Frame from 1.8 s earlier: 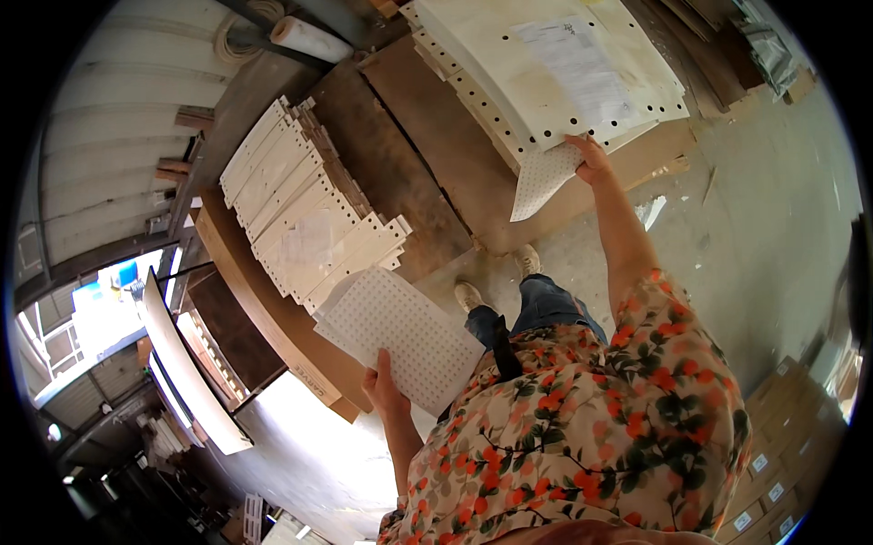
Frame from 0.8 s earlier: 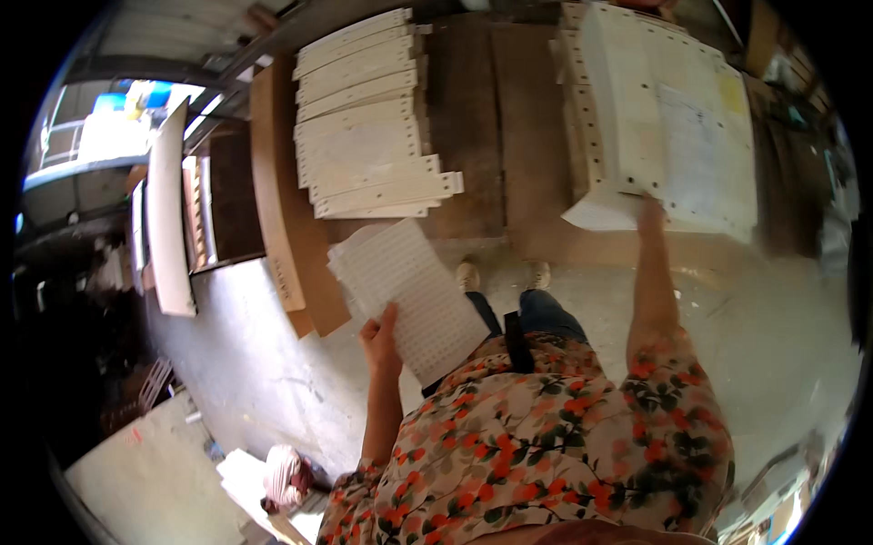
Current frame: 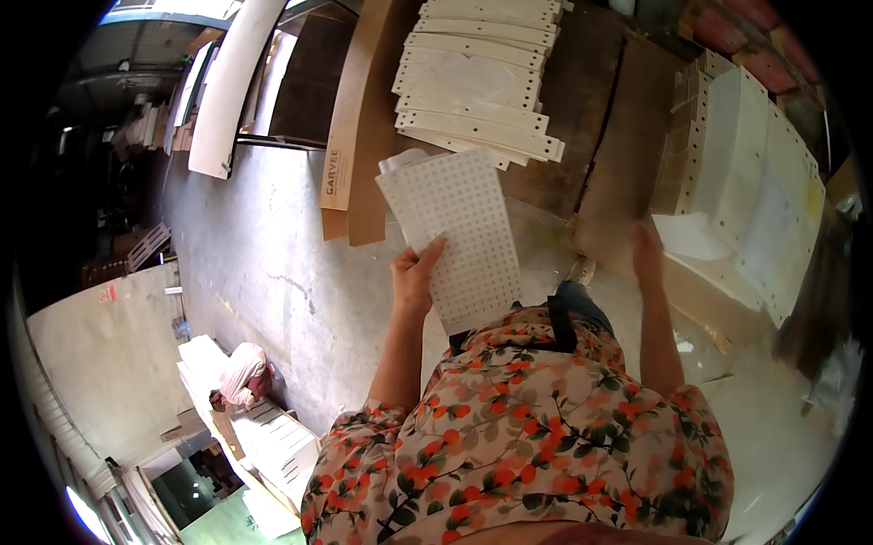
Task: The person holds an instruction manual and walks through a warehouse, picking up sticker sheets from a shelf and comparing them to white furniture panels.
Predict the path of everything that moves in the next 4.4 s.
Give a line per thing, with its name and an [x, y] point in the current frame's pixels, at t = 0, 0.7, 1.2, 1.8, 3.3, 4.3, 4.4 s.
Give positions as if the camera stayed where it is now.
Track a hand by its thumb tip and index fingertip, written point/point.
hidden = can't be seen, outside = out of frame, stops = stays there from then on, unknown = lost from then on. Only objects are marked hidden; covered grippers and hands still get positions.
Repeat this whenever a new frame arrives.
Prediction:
instruction manual with sticker sheet: [453, 238] [400, 209] [386, 194] [388, 201] [420, 309] [438, 296] [438, 293]
small bunch of numbered sticker sheets: hidden [496, 208] [443, 158] [433, 181] [598, 220] [576, 213] [591, 226]
left hand: [438, 244]/[443, 243] [398, 213]/[412, 209] [417, 235]/[414, 210] [426, 243]/[422, 223] [408, 322]/[411, 321] [428, 306]/[431, 306] [428, 302]/[431, 303]
right hand: [634, 230]/[635, 226] [525, 200]/[519, 188] [479, 229]/[475, 209] [471, 255]/[473, 206] [605, 223]/[607, 222] [585, 218]/[586, 216] [599, 230]/[603, 228]

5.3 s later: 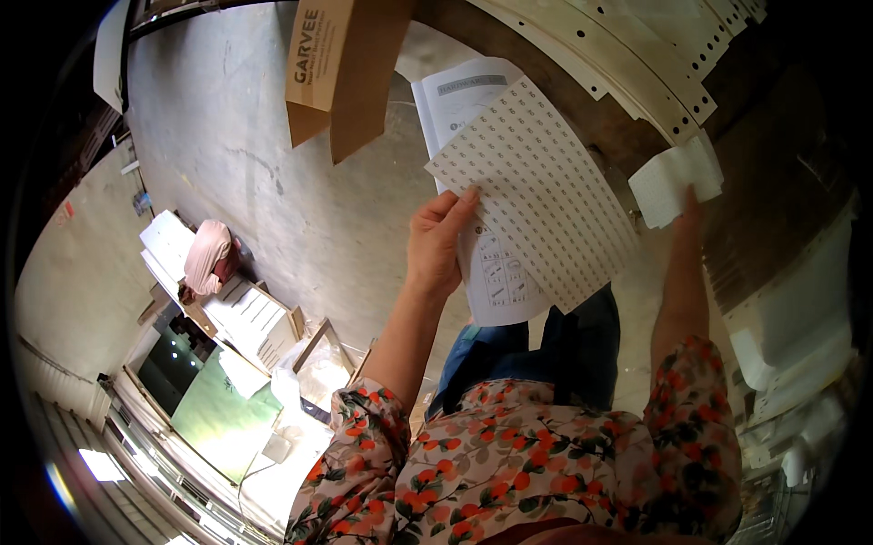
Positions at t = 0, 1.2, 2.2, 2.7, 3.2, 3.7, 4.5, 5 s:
instruction manual with sticker sheet: [516, 191] [447, 190] [465, 200] [477, 193] stops
small bunch of numbered sticker sheets: [675, 180] [659, 170] [653, 177] [625, 98] [642, 138] [657, 141] [665, 137] [667, 135]
narrow white drilled panel: [600, 48] [600, 48] [600, 48] [580, 46] [550, 30] stops
left hand: [469, 194]/[483, 189] [399, 272]/[416, 245] [428, 230]/[451, 213] [433, 227]/[455, 212] [435, 225]/[457, 210] [434, 227]/[455, 212] [442, 228]/[460, 219] [443, 226]/[462, 214]
right hand: [687, 185]/[683, 188] [671, 177]/[668, 179] [657, 190]/[655, 186] [624, 126]/[640, 124] [647, 152]/[648, 151] [669, 152]/[674, 158] [672, 146]/[690, 165] [601, 94]/[614, 69]

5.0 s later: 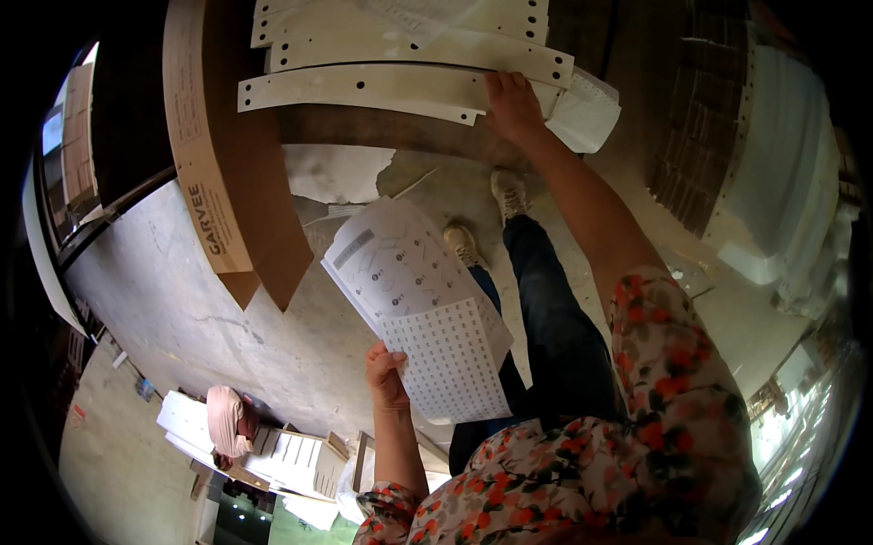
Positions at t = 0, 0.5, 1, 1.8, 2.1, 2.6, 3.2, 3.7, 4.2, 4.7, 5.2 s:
instruction manual with sticker sheet: [419, 302] [425, 292] [451, 291] outside outside [636, 514] [628, 507] [635, 507] [629, 499] [634, 505] [636, 506]
narrow white drilled panel: [391, 87] [421, 90] [441, 140] stops
left hand: [396, 358]/[409, 336] [399, 353]/[414, 330] [417, 374]/[443, 348] outside outside [541, 523]/[556, 517] [551, 517]/[564, 513] [553, 518]/[569, 514] [544, 515]/[559, 510] [550, 516]/[564, 517] [556, 518]/[570, 518]
right hand: [491, 113]/[488, 78] [534, 128]/[528, 91] [521, 165]/[519, 149] outside/[659, 537] [630, 543]/[646, 537] [625, 518]/[637, 511] [613, 510]/[623, 504] [617, 508]/[627, 502] [618, 497]/[635, 489] [618, 503]/[628, 500] [616, 503]/[625, 500]

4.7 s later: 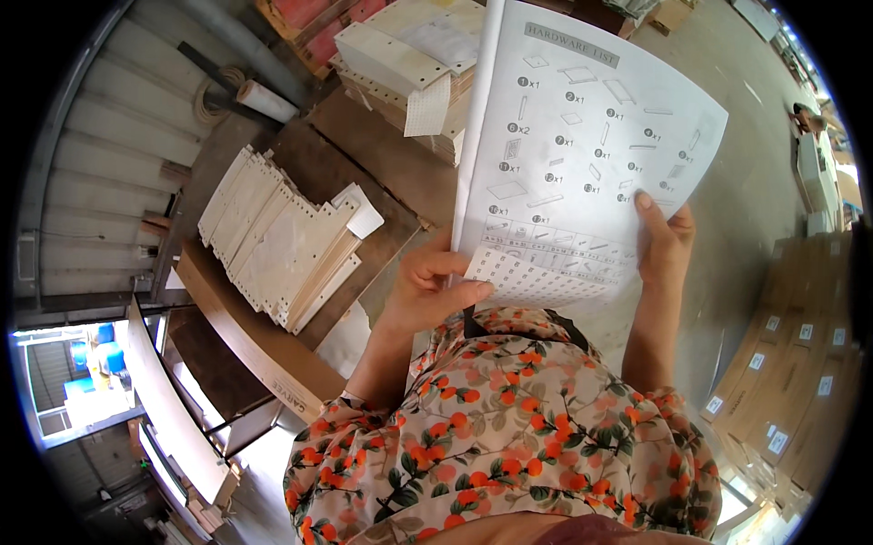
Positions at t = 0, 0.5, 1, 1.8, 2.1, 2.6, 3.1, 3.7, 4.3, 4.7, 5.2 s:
instruction manual with sticker sheet: [576, 163] [592, 160] [589, 164] [630, 176] [675, 175] [693, 168] [687, 87] [656, 57] [649, 65] [652, 79] [666, 93]
left hand: [484, 291]/[495, 271] [491, 283]/[501, 263] [484, 281]/[496, 259] [539, 244]/[550, 231] [604, 235]/[614, 222] [642, 213]/[643, 206] [687, 98]/[682, 97] [679, 103]/[671, 98] [672, 115]/[666, 110] [661, 124]/[654, 120] [659, 126]/[659, 116]
right hand: [641, 198]/[648, 181] [652, 203]/[659, 187] [644, 206]/[650, 193] [666, 219]/[671, 210] [704, 212]/[705, 204] [718, 213]/[718, 209] [728, 108]/[725, 103] [691, 65]/[681, 58] [690, 75]/[682, 69] [691, 100]/[685, 94] [694, 112]/[691, 105]

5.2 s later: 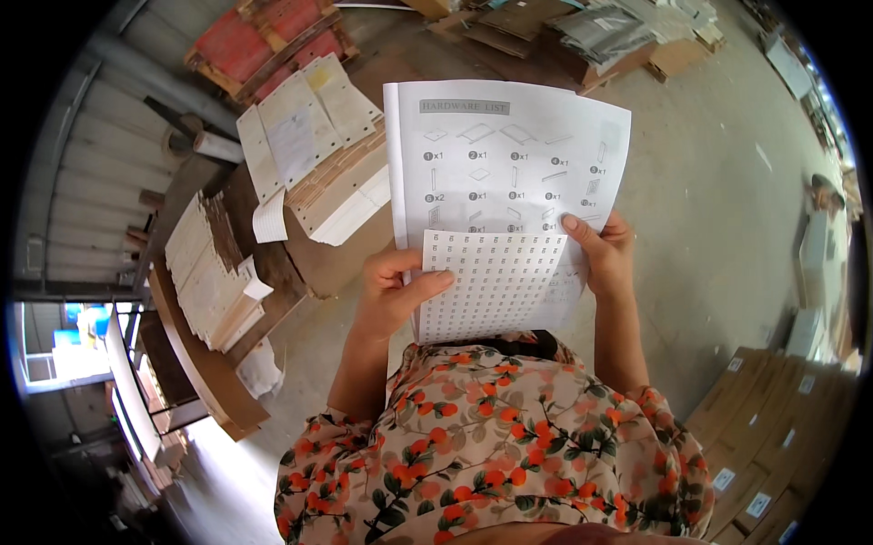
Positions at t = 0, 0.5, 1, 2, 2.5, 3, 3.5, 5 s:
instruction manual with sticker sheet: [502, 204] [543, 205] [555, 210] [607, 215] [657, 226] [700, 173] [734, 125] [779, 82]
left hand: [445, 279]/[452, 261] [479, 288]/[492, 265] [492, 287]/[504, 265] [566, 241]/[566, 230] [615, 223]/[614, 218] [669, 168]/[667, 164] [712, 115]/[712, 112] [767, 73]/[767, 71]
right hand: [569, 221]/[569, 207] [601, 231]/[603, 218] [611, 236]/[611, 222] [652, 238]/[650, 226] [678, 269]/[684, 262] [711, 215]/[718, 208] [749, 155]/[750, 151] [793, 101]/[792, 100]

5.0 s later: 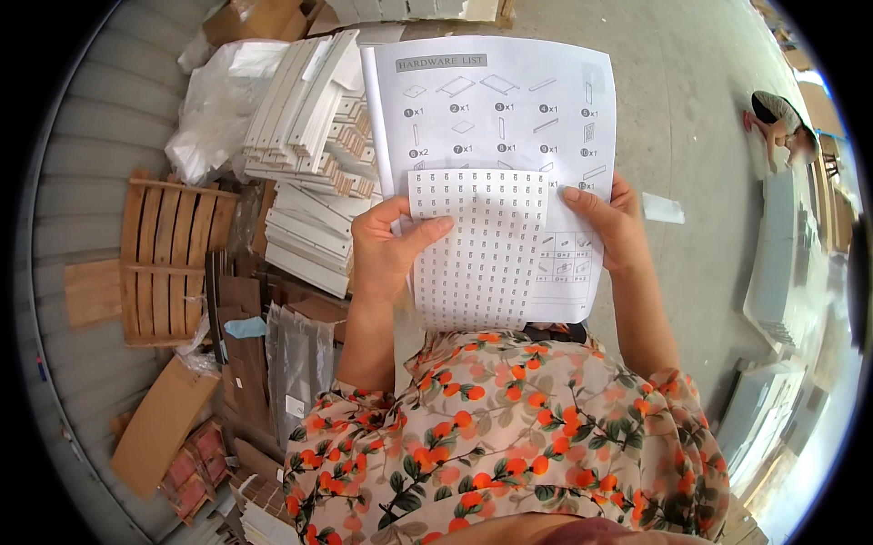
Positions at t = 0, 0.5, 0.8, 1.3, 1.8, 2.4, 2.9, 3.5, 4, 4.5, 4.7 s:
instruction manual with sticker sheet: [494, 180] [462, 227] [441, 259] [434, 267] [416, 291] [392, 342] [427, 404] [426, 356] [390, 314] [384, 306] [387, 306]
left hand: [443, 227]/[439, 210] [422, 285]/[417, 269] [408, 316]/[402, 301] [409, 328]/[401, 315] [408, 349]/[396, 338] [412, 385]/[394, 380] [455, 449]/[439, 448] [471, 393]/[451, 400] [419, 345]/[405, 348] [412, 335]/[399, 337] [415, 333]/[403, 335]
right hand: [569, 194]/[564, 168] [543, 236]/[536, 207] [522, 257]/[515, 224] [511, 264]/[504, 232] [495, 279]/[484, 253] [453, 298]/[432, 280] [462, 360]/[435, 352] [430, 178]/[414, 163] [420, 134]/[394, 128] [419, 132]/[399, 130] [415, 131]/[401, 130]

